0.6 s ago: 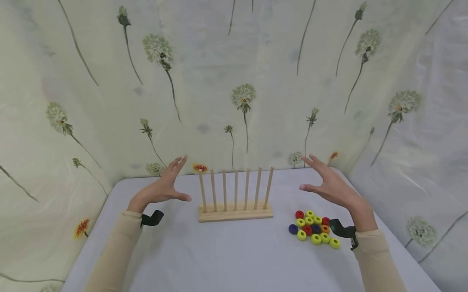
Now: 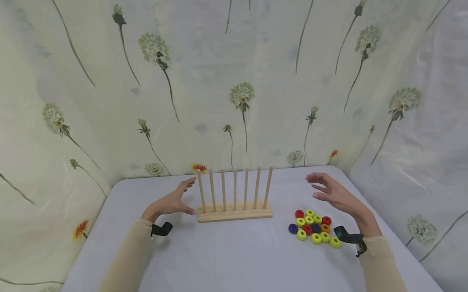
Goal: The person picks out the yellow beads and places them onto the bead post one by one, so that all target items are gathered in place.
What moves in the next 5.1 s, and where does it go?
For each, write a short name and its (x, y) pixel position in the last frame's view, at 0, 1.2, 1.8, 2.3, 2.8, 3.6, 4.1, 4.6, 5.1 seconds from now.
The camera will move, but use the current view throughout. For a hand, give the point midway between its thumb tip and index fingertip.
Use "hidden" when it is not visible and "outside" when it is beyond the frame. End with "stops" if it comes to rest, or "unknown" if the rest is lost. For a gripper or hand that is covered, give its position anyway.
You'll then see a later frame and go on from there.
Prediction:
yellow bead: (336, 243) (336, 243) (336, 243) (336, 243) (335, 241) (337, 239) (339, 237) (340, 229) (332, 221)
left hand: (206, 193) (215, 209) stops
right hand: (316, 185) (334, 215) (340, 228) (340, 235) (338, 237) (340, 236) (341, 232) (342, 224) (336, 217)

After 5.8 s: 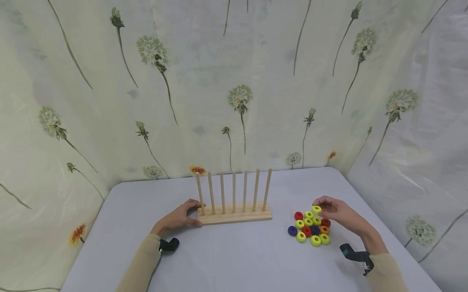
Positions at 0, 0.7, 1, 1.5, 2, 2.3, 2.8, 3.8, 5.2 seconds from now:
yellow bead: (317, 210) (304, 200) (298, 198) (291, 194) (280, 192) (273, 191) (270, 187) (268, 182) (259, 166)
right hand: (321, 207) (309, 198) (304, 196) (297, 193) (287, 192) (280, 190) (278, 186) (275, 181) (266, 166)

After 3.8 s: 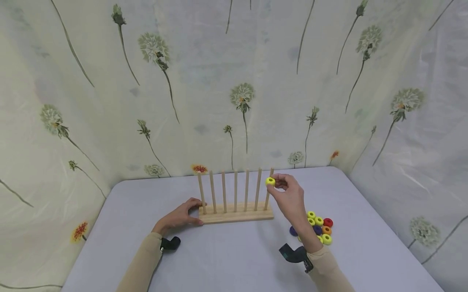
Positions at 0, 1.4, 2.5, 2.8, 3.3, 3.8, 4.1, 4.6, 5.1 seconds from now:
yellow bead: (271, 182) (261, 166) (256, 209) stops
right hand: (278, 181) (269, 165) (268, 164) (268, 165) (268, 165) (268, 166) (269, 169) (272, 176) (277, 185)

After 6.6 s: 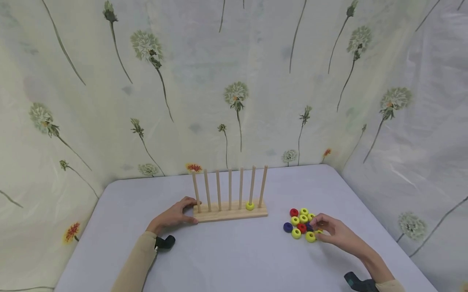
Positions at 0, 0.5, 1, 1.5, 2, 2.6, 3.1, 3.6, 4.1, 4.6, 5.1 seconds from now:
yellow bead: (319, 234) (319, 234) (319, 234) (319, 234) (319, 239) (318, 239) (317, 234) (309, 227) (290, 217) (272, 211) (263, 201)
right hand: (317, 226) (322, 228) (325, 231) (325, 233) (324, 235) (323, 234) (321, 229) (313, 222) (296, 214) (279, 208) (271, 200)

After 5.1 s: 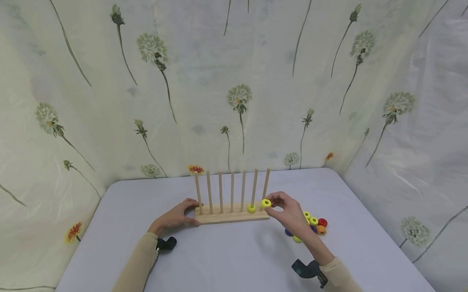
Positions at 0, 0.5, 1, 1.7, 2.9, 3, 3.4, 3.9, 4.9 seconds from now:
yellow bead: (266, 204) (269, 200) (270, 200) (268, 190) (262, 170) (262, 169) (260, 167) (258, 165) (252, 205)
right hand: (274, 202) (277, 199) (277, 198) (276, 189) (269, 169) (269, 169) (267, 167) stops

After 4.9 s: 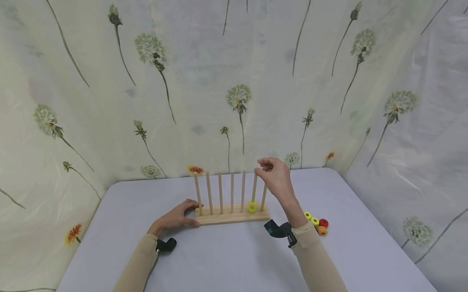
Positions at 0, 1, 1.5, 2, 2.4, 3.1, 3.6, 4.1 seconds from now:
right hand: (265, 165) (266, 165) (268, 171) (277, 187) (294, 201) (319, 214) (321, 228) (317, 235)

